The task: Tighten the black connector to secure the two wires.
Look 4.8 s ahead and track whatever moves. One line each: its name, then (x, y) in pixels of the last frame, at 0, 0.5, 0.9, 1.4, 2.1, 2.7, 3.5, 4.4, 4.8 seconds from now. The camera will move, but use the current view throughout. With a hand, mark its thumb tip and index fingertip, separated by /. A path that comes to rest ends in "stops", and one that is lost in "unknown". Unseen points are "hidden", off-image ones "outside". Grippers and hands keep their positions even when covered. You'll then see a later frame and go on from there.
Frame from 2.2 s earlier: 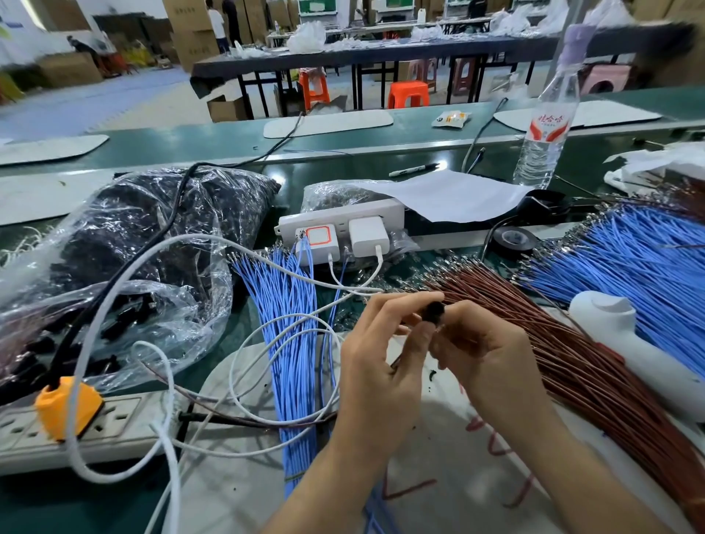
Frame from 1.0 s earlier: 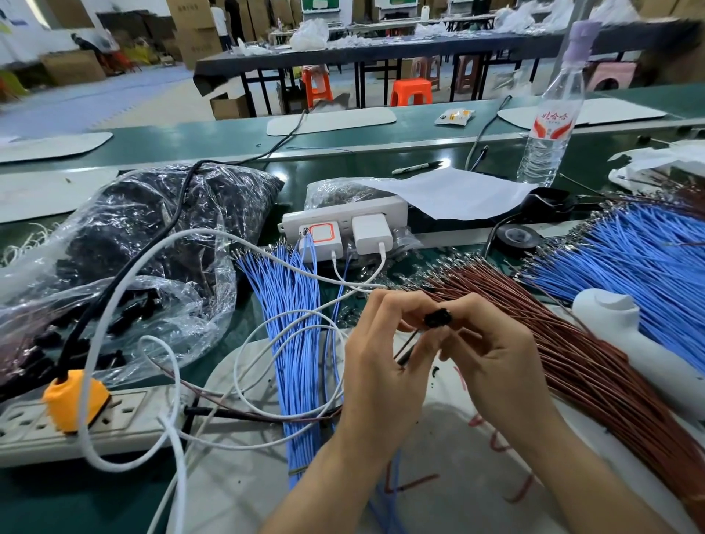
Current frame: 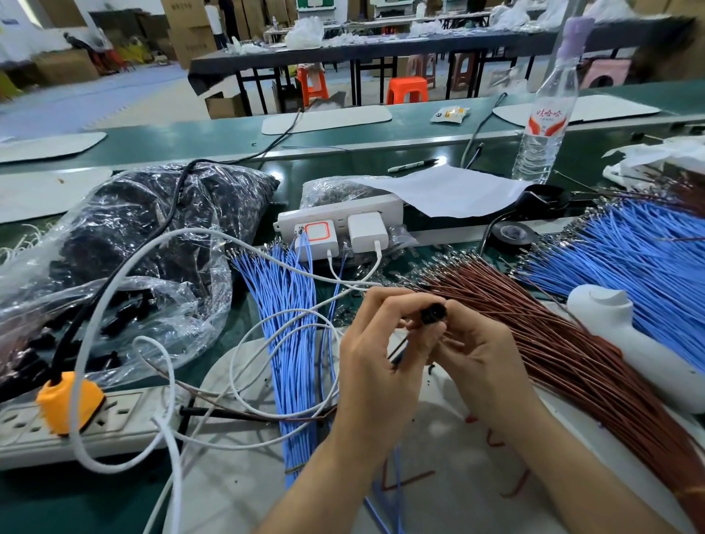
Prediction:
left hand: (436, 316)/(434, 299) (439, 319)/(441, 301) (442, 322)/(445, 300) (436, 322)/(439, 301) (431, 323)/(435, 297) (438, 323)/(438, 303) (436, 324)/(437, 302) (449, 330)/(447, 329) (440, 330)/(442, 324)
right hand: (417, 331)/(410, 324) (423, 331)/(417, 325) (420, 327)/(416, 321) (420, 330)/(417, 321) (408, 337)/(405, 335) (411, 331)/(412, 335) (449, 311)/(453, 312) (450, 324)/(447, 327) (445, 318)/(446, 326)

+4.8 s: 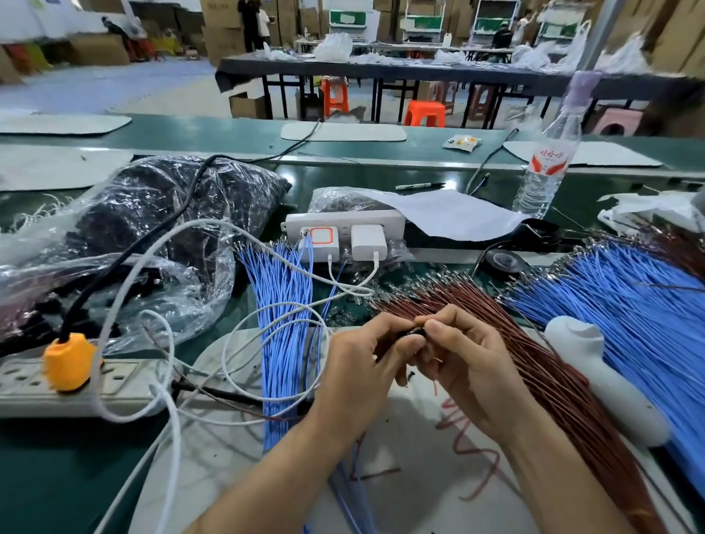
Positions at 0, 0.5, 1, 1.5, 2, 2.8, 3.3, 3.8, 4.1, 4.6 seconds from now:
black connector with blue and brown wires: (414, 334) (431, 329) (425, 329) (409, 328) (419, 326) (415, 321) (415, 322) (418, 325) (424, 330) (425, 335)
left hand: (422, 338)/(424, 334) (428, 336)/(439, 327) (422, 335)/(430, 328) (418, 333)/(423, 327) (419, 334)/(432, 327) (410, 329)/(428, 318) (416, 333)/(428, 308) (417, 330)/(428, 320) (424, 333)/(433, 328) (427, 342)/(430, 332)
right hand: (427, 327)/(427, 335) (446, 311)/(407, 336) (429, 305)/(400, 335) (426, 321)/(417, 321) (439, 318)/(432, 314) (437, 326)/(438, 323) (430, 322)/(425, 319) (429, 321)/(422, 318) (429, 327)/(424, 323) (436, 327)/(425, 329)

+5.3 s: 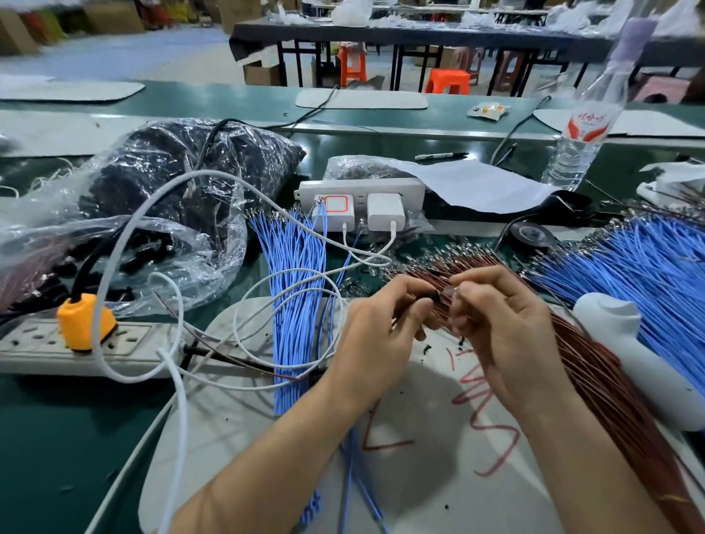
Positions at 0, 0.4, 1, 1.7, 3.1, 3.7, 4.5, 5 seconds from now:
black connector with blue and brown wires: (431, 297) (418, 284) (425, 287) (436, 294) (432, 294) stops
left hand: (429, 303)/(439, 296) (410, 293)/(430, 279) (419, 289)/(441, 277) (424, 296)/(440, 279) (442, 299)/(441, 279) (448, 304)/(436, 291) (446, 300)/(428, 290) (445, 303)/(426, 287)
right hand: (454, 288)/(455, 287) (458, 286)/(454, 274) (449, 287)/(449, 279) (446, 289)/(445, 285) (430, 295)/(432, 291) (431, 300)/(425, 284) (422, 302)/(414, 299) (413, 309)/(407, 310)

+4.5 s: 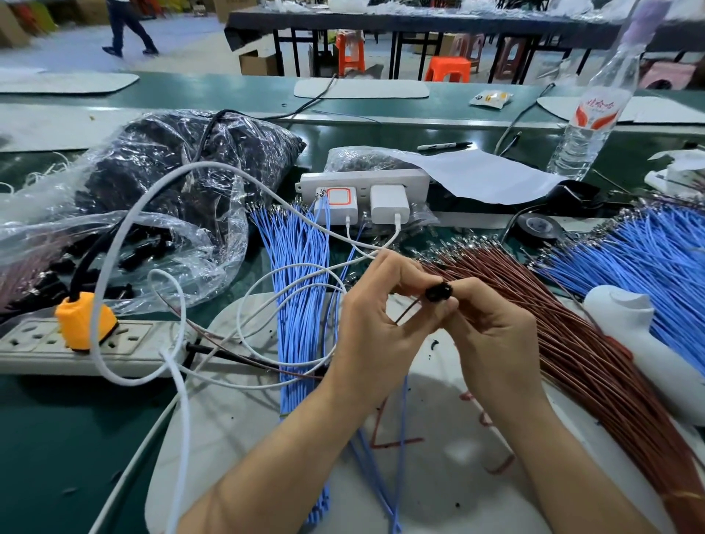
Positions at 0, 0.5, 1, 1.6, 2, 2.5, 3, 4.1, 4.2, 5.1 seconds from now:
black connector with blue and brown wires: (438, 292) (438, 292) (443, 285) (455, 293) (448, 289) (450, 291) (442, 288) stops
left hand: (456, 295)/(439, 285) (455, 298)/(436, 283) (462, 290)/(451, 263) (463, 297)/(455, 280) (460, 293)/(456, 271) (462, 296)/(456, 277) (451, 294)/(453, 268) (447, 295)/(438, 240) (448, 297)/(440, 241) (447, 290)/(449, 270)
right hand: (431, 297)/(423, 294) (421, 304)/(415, 306) (424, 303)/(421, 300) (440, 297)/(433, 287) (426, 297)/(429, 291) (423, 303)/(426, 294) (420, 309)/(426, 300) (419, 304)/(418, 305) (420, 307)/(418, 307) (414, 313)/(410, 303)

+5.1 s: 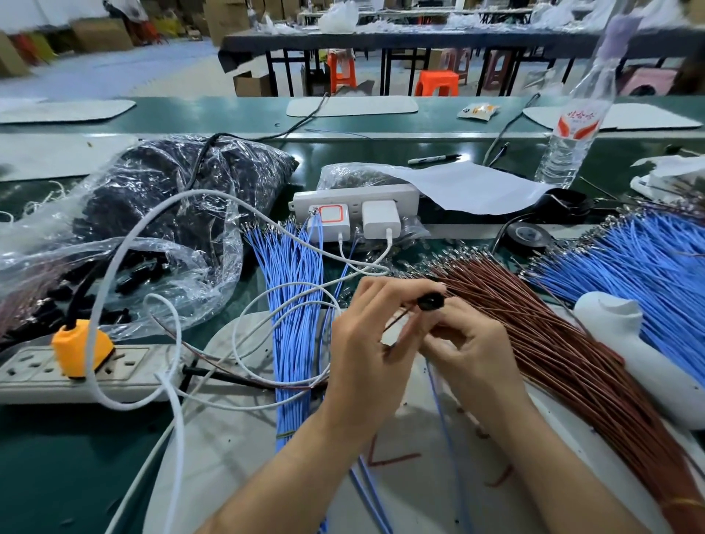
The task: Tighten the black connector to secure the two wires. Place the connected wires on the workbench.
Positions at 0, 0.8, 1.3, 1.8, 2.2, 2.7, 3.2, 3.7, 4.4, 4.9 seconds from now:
black connector with blue and brown wires: (431, 302) (437, 310) (442, 323) (430, 314) (430, 323) (433, 313) (446, 304) (524, 284) (407, 305) (400, 311)
left hand: (436, 305)/(437, 285) (441, 314)/(442, 294) (452, 332)/(447, 324) (438, 318)/(434, 326) (450, 331)/(444, 328) (446, 321)/(440, 326) (442, 315)/(453, 309) (428, 328)/(449, 304) (476, 447)/(480, 398) (449, 404)/(448, 382)
right hand: (407, 327)/(402, 318) (452, 285)/(449, 292) (453, 297)/(442, 313) (445, 309)/(440, 313) (448, 311)/(449, 322) (446, 299)/(440, 314) (454, 293)/(415, 313) (515, 260)/(499, 271) (401, 299)/(406, 290) (429, 305)/(434, 304)

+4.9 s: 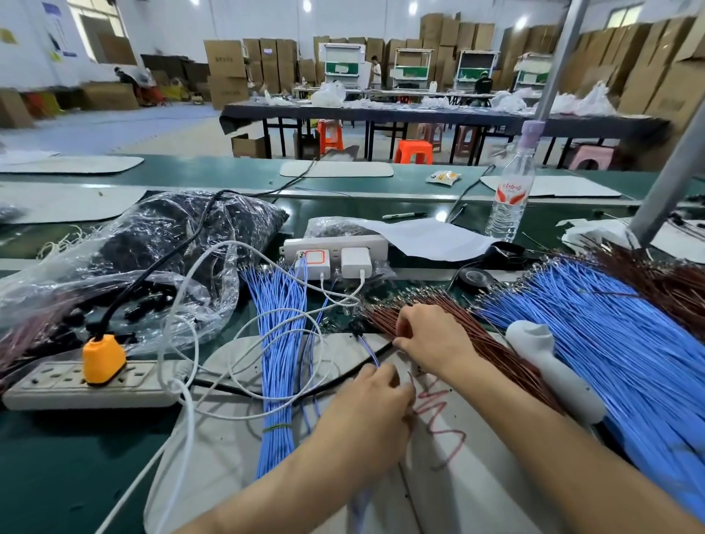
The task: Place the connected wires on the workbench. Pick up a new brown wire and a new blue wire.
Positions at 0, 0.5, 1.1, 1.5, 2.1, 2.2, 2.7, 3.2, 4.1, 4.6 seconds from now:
small black connector housing: hidden hidden hidden hidden hidden hidden (358, 310) (362, 325) (390, 351) hidden
left hand: (404, 405)/(405, 390) (296, 358)/(301, 372) (169, 316)/(164, 308) (157, 303)/(144, 299) (339, 336)/(351, 362) (405, 324)/(408, 339) (377, 291)/(389, 297) (385, 306)/(389, 296) (422, 341)/(414, 368) (568, 452)/(545, 448)
right hand: (393, 331)/(396, 329) (427, 298)/(429, 301) (421, 311)/(420, 301) (419, 312)/(416, 302) (433, 304)/(427, 301) (429, 304)/(425, 301) (390, 308)/(385, 300) (419, 303)/(411, 314) (491, 396)/(483, 395) (482, 381)/(479, 385)

